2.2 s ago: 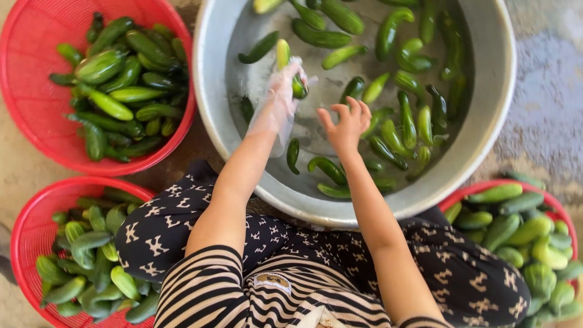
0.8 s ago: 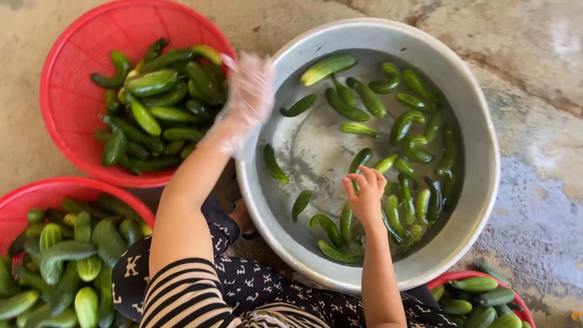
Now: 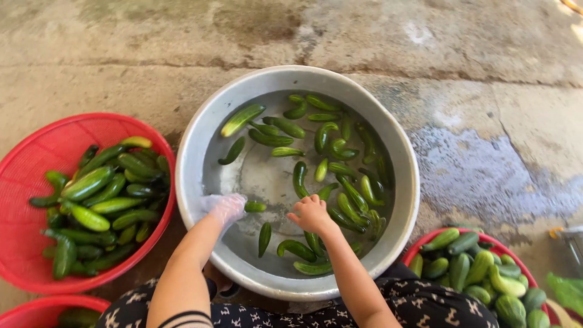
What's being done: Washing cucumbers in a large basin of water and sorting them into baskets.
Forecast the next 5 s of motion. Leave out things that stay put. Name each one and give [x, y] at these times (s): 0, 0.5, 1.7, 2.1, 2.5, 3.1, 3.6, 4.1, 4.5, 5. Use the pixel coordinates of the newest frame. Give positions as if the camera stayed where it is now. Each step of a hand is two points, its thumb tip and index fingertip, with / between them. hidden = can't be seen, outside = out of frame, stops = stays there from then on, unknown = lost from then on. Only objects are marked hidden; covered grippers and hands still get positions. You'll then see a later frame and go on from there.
dark green cucumber with a pale end: [248, 207] [280, 212] [273, 208] [271, 220] [265, 209] [266, 205] [271, 200] [279, 195] [280, 206] [281, 200]
left hand: [239, 205]/[238, 195] [287, 205]/[278, 210] [270, 219]/[270, 199] [293, 198]/[286, 212] [264, 201]/[270, 199] [258, 185]/[257, 191] [266, 170]/[275, 182] [287, 181]/[275, 181] [272, 189]/[282, 201] [284, 186]/[275, 189]
right hand: [289, 214]/[297, 210] [285, 219]/[292, 209] [273, 226]/[285, 215] [282, 217]/[282, 196] [277, 217]/[285, 207] [271, 223]/[283, 215] [273, 209]/[286, 206] [286, 216]/[295, 205] [286, 222]/[296, 217] [291, 220]/[299, 214]

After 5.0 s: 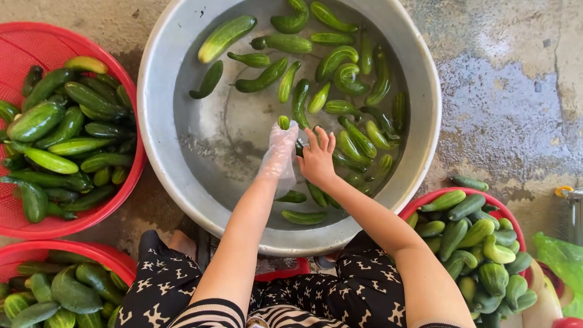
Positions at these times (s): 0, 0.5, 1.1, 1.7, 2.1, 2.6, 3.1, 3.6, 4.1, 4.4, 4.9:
dark green cucumber with a pale end: [291, 135] [285, 130] [281, 145] [297, 142] [275, 133] [275, 134] [289, 133] [289, 144] [284, 139] [269, 132] [267, 123]
left hand: [296, 118]/[282, 120] [298, 114]/[289, 128] [281, 127]/[269, 130] [308, 129]/[295, 142] [281, 116]/[269, 125] [292, 130]/[279, 133] [284, 109]/[283, 124] [290, 120]/[284, 118] [292, 138]/[287, 141] [282, 138]/[270, 139] [254, 108]/[277, 107]
right hand: [297, 158]/[308, 153] [293, 154]/[303, 147] [290, 164]/[298, 154] [300, 163]/[310, 153] [298, 170]/[304, 157] [290, 185]/[296, 175] [293, 170]/[300, 155] [299, 159]/[310, 154] [298, 170]/[306, 155] [299, 185]/[307, 172] [296, 184]/[302, 173]

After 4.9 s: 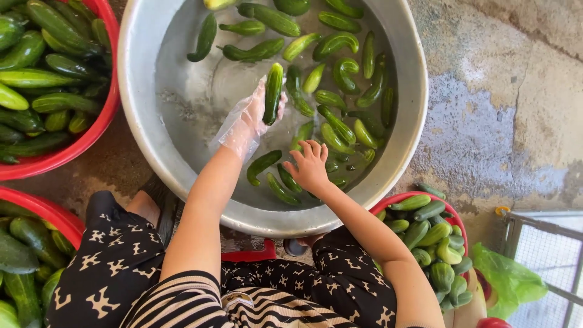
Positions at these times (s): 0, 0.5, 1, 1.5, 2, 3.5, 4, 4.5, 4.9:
dark green cucumber with a pale end: [272, 93] outside outside outside stops
long striped green cucumber: [296, 91] [296, 91] [296, 91] [306, 109] [291, 100] [309, 128] [282, 125] [278, 127] [284, 126]
left hand: [260, 74]/[284, 79] outside/[82, 9] outside [323, 95]/[314, 95] [304, 120]/[292, 105] [325, 96]/[324, 108] [298, 117]/[282, 122] [299, 133]/[280, 137] [302, 104]/[296, 120]
right hand: [285, 163]/[292, 154] [288, 180]/[292, 167] [277, 207]/[280, 191] [268, 219]/[271, 200] [285, 186]/[293, 172] [310, 146]/[327, 148] [291, 150]/[307, 147] [296, 142]/[300, 141] [290, 141]/[297, 149]

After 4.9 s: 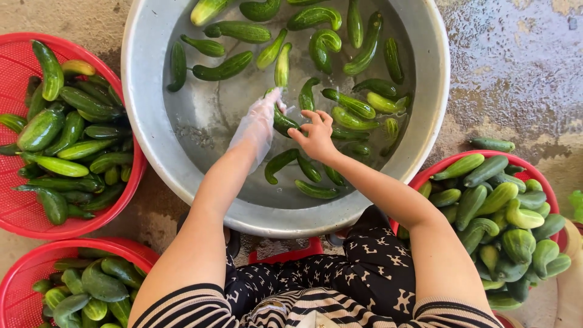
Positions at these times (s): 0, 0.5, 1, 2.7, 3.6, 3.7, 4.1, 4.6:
long striped green cucumber: [282, 118] [284, 108] [269, 103] [277, 109] [274, 114] [275, 111] [277, 118] [272, 119]
left hand: [284, 92]/[286, 109] [289, 103]/[293, 116] [283, 105]/[269, 114] [251, 75]/[269, 82] [279, 95]/[274, 121] [285, 99]/[281, 119] [273, 91]/[280, 109] [274, 121]/[270, 115]
right hand: [288, 131]/[301, 136] [292, 132]/[304, 124] [298, 134]/[301, 123] [295, 138]/[290, 125] [288, 140]/[289, 120] [287, 140]/[290, 118] [279, 131]/[291, 127] [279, 142]/[288, 129]

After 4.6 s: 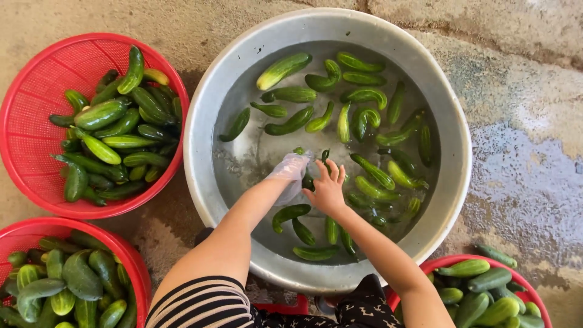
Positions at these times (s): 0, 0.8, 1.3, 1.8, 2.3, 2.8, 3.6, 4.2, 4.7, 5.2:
long striped green cucumber: [304, 171] [306, 165] [307, 165] [308, 173] [309, 164] [302, 158] [197, 102] [180, 126] [163, 151] [163, 151]
small curved dark green cucumber: [289, 213] [289, 213] [289, 213] [289, 213] [289, 213] [289, 213] [289, 213] [289, 213] [289, 213] [320, 204]
left hand: [305, 173]/[302, 167] [314, 157]/[311, 170] [309, 143]/[304, 145] [296, 151]/[304, 143] [311, 152]/[301, 163] [295, 170]/[293, 154] [215, 110]/[206, 101] [186, 119]/[184, 113] [310, 186]/[305, 181] [314, 216]/[315, 197]
right hand: [306, 192]/[318, 184] [305, 184]/[320, 184] [307, 186]/[320, 176] [309, 198]/[320, 182] [308, 184]/[322, 179] [310, 209]/[318, 199] [307, 248]/[305, 233] [345, 246]/[352, 236] [346, 250]/[352, 243] [332, 245]/[336, 246]

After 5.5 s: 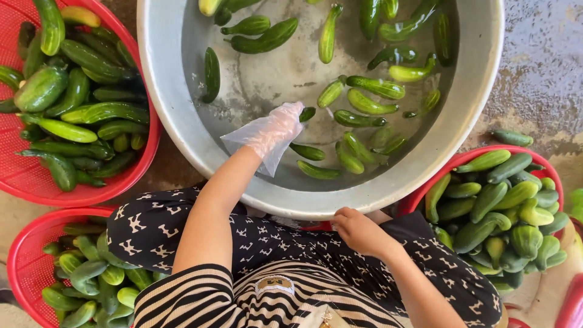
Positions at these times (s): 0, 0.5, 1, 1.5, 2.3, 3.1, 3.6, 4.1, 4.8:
small curved dark green cucumber: [301, 118] [303, 118] [309, 113] [308, 114] [295, 129] [301, 125] [290, 134] [297, 131] [314, 119]
left hand: [303, 127]/[301, 106] [303, 123]/[302, 111] [302, 126]/[304, 113] [303, 117]/[304, 98] [298, 129]/[295, 108] [307, 107]/[293, 96] [291, 92]/[289, 107] [303, 120]/[294, 118] [296, 96]/[314, 114]
right hand: [337, 228]/[335, 229] [278, 220]/[281, 220] [279, 223]/[275, 201] [276, 198]/[269, 182] [307, 143]/[315, 137] [299, 141]/[309, 136] [290, 135]/[300, 133] [302, 154]/[309, 149] [309, 140]/[312, 140]

